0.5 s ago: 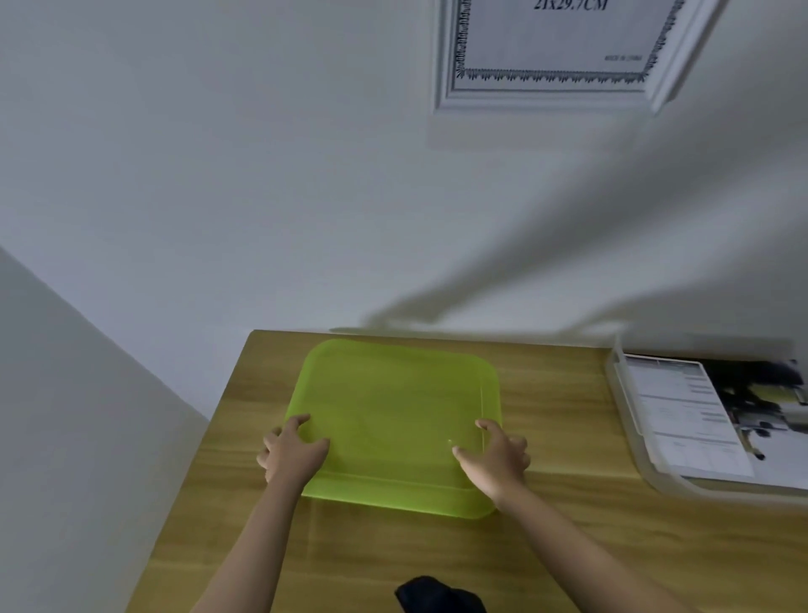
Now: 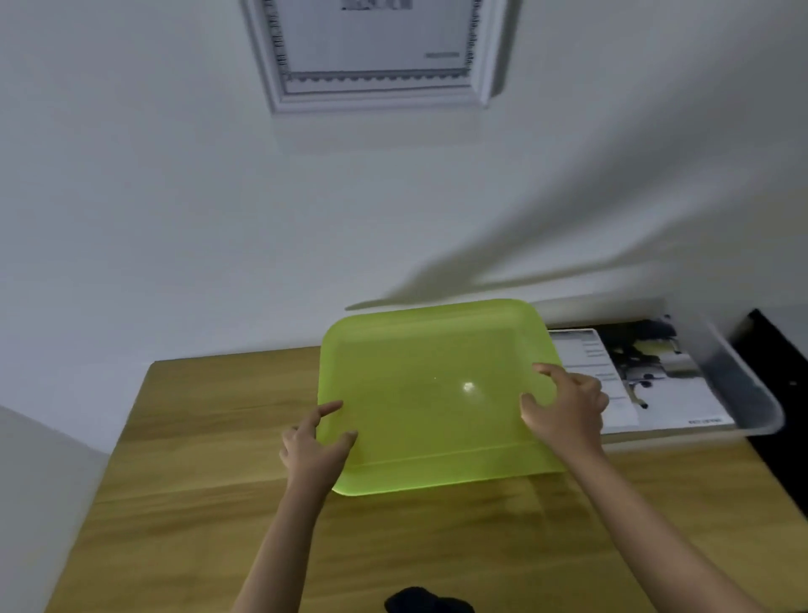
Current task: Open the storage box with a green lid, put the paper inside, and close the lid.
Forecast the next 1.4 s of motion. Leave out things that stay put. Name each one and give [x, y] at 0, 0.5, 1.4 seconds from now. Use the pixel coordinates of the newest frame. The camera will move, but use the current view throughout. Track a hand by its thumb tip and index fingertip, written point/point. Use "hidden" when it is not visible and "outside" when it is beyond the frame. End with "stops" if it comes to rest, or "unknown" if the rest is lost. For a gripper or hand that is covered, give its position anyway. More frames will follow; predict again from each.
green plastic lid: [442, 396] [647, 373] [644, 373]
left hand: [354, 432]/[344, 403] [567, 405]/[556, 371] [571, 412]/[569, 379]
right hand: [527, 397]/[535, 368] [767, 372]/[739, 349] [740, 379]/[719, 357]

